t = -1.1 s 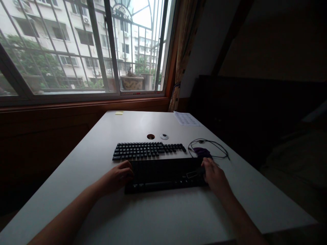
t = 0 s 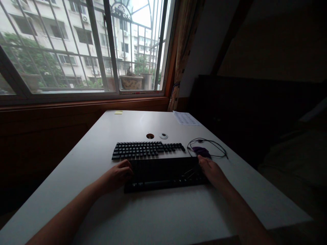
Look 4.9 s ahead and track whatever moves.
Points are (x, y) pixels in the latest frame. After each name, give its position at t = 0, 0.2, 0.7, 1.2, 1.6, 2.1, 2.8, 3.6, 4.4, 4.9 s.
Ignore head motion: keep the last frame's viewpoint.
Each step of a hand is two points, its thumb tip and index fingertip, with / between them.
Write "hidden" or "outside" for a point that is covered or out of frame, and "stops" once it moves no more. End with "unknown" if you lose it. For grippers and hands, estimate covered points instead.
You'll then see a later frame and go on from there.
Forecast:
right hand: (199, 158)/(200, 167) (195, 156)/(197, 166) (190, 156)/(191, 166) (192, 156)/(192, 162) (201, 159)/(205, 168) (191, 166)/(192, 169) (185, 170)/(187, 172) (195, 162)/(198, 166) (184, 163)/(189, 170) (186, 161)/(187, 169)

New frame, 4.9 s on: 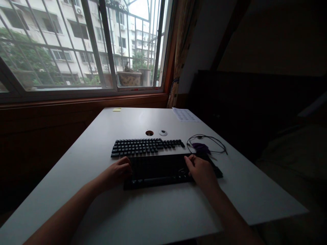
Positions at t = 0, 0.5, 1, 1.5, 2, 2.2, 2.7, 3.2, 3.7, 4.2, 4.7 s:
wire keycap puller: (190, 163) (190, 161) (192, 162) (191, 161) (190, 160) (193, 158) (195, 155) (157, 156) (147, 164) (143, 165) (143, 171)
wide black keycap: hidden hidden hidden hidden hidden hidden (186, 166) (147, 165) (137, 171) (136, 168) (138, 173)
left hand: (130, 173)/(129, 175) (130, 173)/(130, 175) (130, 173)/(130, 175) (131, 173)/(130, 175) (130, 173)/(130, 175) (130, 173)/(129, 176) (131, 173)/(131, 175) (131, 171)/(135, 165) (133, 173)/(135, 167) (132, 171)/(134, 165) (134, 177)/(137, 173)
right hand: (185, 157)/(187, 165) (186, 156)/(187, 161) (186, 158)/(187, 167) (185, 160)/(186, 166) (182, 161)/(186, 171) (186, 159)/(187, 169) (185, 153)/(185, 161) (151, 157)/(154, 159) (142, 165)/(143, 163) (143, 171)/(141, 163) (143, 176)/(143, 173)

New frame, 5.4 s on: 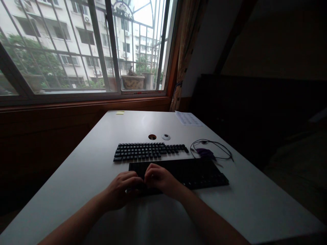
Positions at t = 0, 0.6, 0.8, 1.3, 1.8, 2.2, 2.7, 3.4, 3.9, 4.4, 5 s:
wire keycap puller: hidden hidden hidden hidden (146, 175) (146, 175) (146, 173) (147, 171) (152, 166) (152, 168) hidden
wide black keycap: hidden hidden hidden hidden (143, 176) (142, 176) (142, 175) (142, 173) (143, 168) (143, 168) (153, 165)
left hand: (140, 190)/(143, 186) (139, 188)/(142, 183) (140, 186)/(143, 182) (139, 185)/(142, 180) (139, 181)/(142, 176) (141, 180)/(139, 179) (139, 178)/(142, 172) (137, 179)/(141, 169) (135, 174)/(137, 164) (135, 176)/(132, 170) (135, 174)/(135, 167)
right hand: (146, 184)/(147, 184) (146, 181)/(146, 182) (147, 181)/(146, 181) (148, 180)/(147, 180) (147, 175)/(147, 178) (149, 173)/(146, 178) (147, 173)/(144, 177) (150, 170)/(149, 174) (156, 166)/(153, 165) (149, 174)/(150, 166) (155, 168)/(154, 163)

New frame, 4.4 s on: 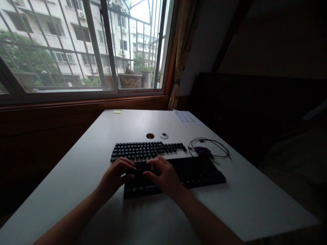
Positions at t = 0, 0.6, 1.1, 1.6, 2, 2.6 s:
wide black keycap: (141, 167) (151, 164) (166, 157) stops
left hand: (132, 176)/(130, 170) (132, 174)/(132, 167) (129, 170)/(129, 167) stops
right hand: (146, 173)/(148, 166) (153, 167)/(151, 163) (171, 156)/(168, 155) (172, 155)/(169, 154) (169, 159)/(166, 158) (166, 161)/(164, 156)

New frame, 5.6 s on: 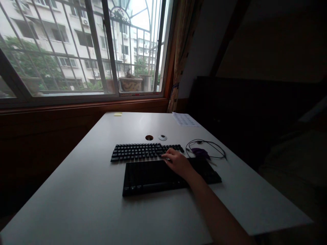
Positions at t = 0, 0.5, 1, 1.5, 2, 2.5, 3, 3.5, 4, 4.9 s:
wire keycap puller: hidden hidden hidden (146, 182) (144, 184) (151, 180) (191, 166) (207, 166) (204, 168) (203, 169)
right hand: (166, 160)/(162, 157) (166, 160)/(162, 158) (175, 148)/(172, 149) (147, 182)/(148, 184) (145, 185)/(148, 183) (150, 184)/(149, 180) (190, 165)/(189, 165) (203, 165)/(202, 166) (198, 169)/(196, 171) (200, 165)/(201, 172)

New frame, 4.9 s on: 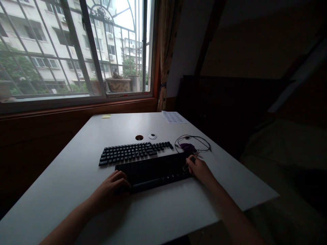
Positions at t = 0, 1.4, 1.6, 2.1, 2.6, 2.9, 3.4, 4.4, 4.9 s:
wire keycap puller: (191, 162) (152, 162) (151, 164) (149, 168) (151, 170) (161, 166) (177, 144) (149, 175) (150, 176)
small black keycap: (184, 168) (143, 166) (143, 168) (140, 172) (139, 172) (136, 170) (130, 163) (139, 171) (140, 171)
left hand: (128, 191)/(130, 188) (142, 171)/(140, 163) (141, 174)/(140, 166) (140, 176)/(139, 172) (137, 174)/(137, 172) (136, 172)/(135, 170) (130, 166)/(128, 163) (137, 174)/(136, 171) (137, 174)/(138, 172)
right hand: (187, 159)/(189, 166) (148, 161)/(149, 163) (147, 163)/(148, 164) (150, 160)/(147, 167) (154, 160)/(148, 169) (160, 157)/(159, 167) (171, 143)/(170, 145) (143, 173)/(141, 169) (146, 173)/(143, 170)

